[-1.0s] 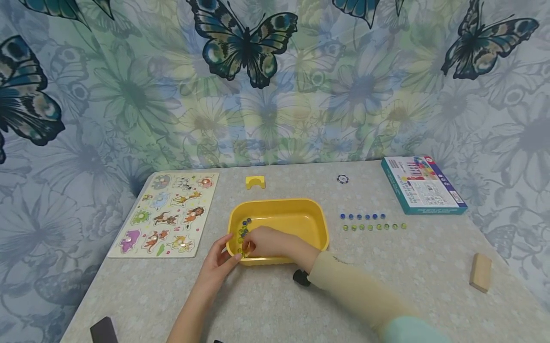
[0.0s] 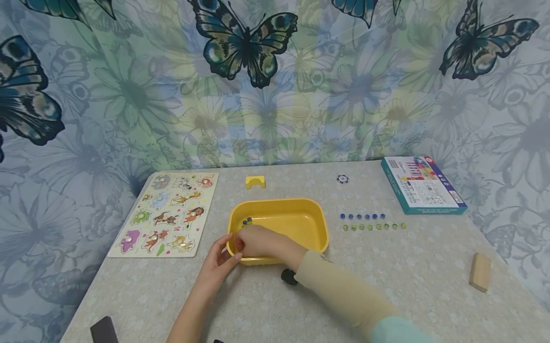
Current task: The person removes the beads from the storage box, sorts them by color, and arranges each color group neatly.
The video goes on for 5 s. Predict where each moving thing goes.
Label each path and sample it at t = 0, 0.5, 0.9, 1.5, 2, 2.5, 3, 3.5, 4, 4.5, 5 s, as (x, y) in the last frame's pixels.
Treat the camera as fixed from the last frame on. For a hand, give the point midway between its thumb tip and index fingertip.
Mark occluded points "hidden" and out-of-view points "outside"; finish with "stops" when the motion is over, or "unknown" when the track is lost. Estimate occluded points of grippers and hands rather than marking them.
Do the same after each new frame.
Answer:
green glass bead: (240, 249) (275, 227) (330, 216) (349, 235) stops
blue glass bead: hidden hidden hidden hidden hidden hidden hidden hidden hidden (250, 240) (318, 212)
right hand: (235, 251) (267, 228) (320, 218) (342, 237) (340, 237) (325, 222) (277, 248) (254, 255) (236, 255) (245, 245) (311, 216)

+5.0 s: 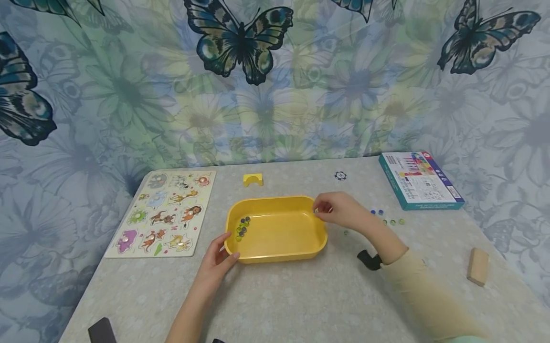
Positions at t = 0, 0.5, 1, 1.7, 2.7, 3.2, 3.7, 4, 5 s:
blue glass bead: (315, 211) (387, 208) (387, 211) hidden (388, 212) stops
green glass bead: (238, 238) (238, 238) (238, 238) (238, 238) (238, 238) (249, 234) (259, 229) (297, 215) (354, 233)
right hand: (308, 214) (377, 207) (379, 213) (345, 196) (235, 240) (235, 241) (252, 231) (290, 218) (347, 234)

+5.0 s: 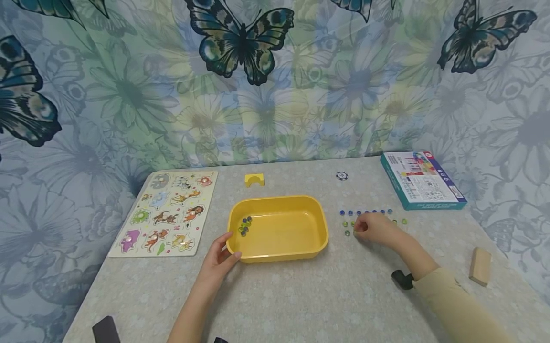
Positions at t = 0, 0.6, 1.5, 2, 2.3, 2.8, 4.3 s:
blue glass bead: hidden hidden hidden hidden hidden (290, 211) (397, 209)
right hand: (349, 233) (320, 217) (243, 237) (239, 236) (242, 238) (282, 214) (388, 212)

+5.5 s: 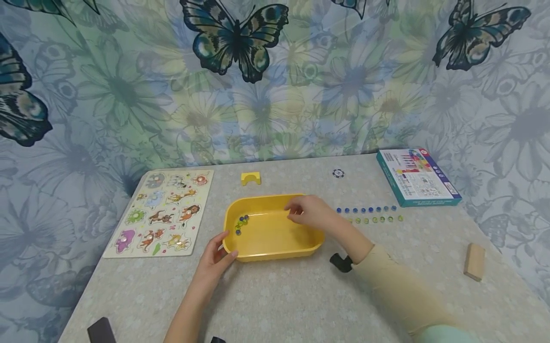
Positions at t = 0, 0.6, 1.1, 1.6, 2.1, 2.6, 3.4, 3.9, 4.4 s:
blue glass bead: (238, 232) (238, 232) (250, 228) (261, 225) (335, 207) (339, 215) stops
right hand: (281, 214) (236, 233) (234, 235) (256, 226) (327, 209) (334, 216) (333, 210) (289, 215) (242, 229)

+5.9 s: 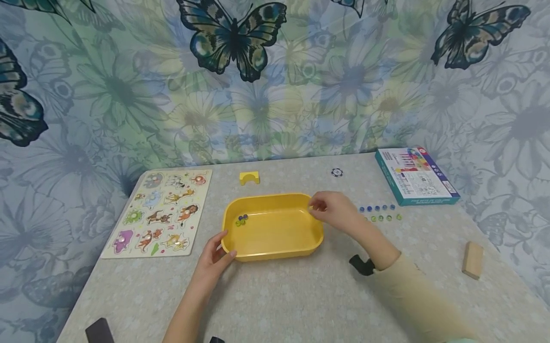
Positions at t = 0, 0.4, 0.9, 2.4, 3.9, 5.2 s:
green glass bead: (311, 208) (360, 223) (359, 229) stops
green glass bead: (242, 222) (242, 222) (242, 222) (242, 222) hidden (369, 227)
right hand: (302, 211) (351, 223) (351, 230) (283, 219) (238, 226) (363, 228)

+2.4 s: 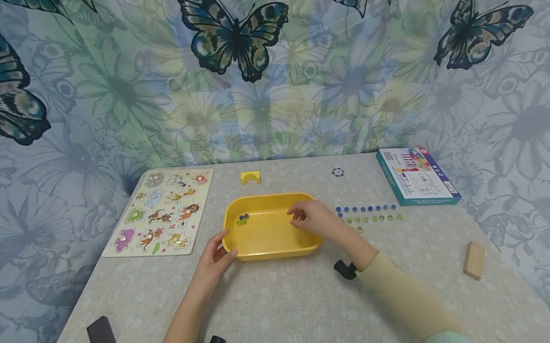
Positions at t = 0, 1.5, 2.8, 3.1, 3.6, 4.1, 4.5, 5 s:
green glass bead: (243, 222) hidden (370, 227) stops
right hand: (283, 219) (239, 226) (363, 228) (362, 229) (359, 222) (323, 211) (278, 219) (239, 227)

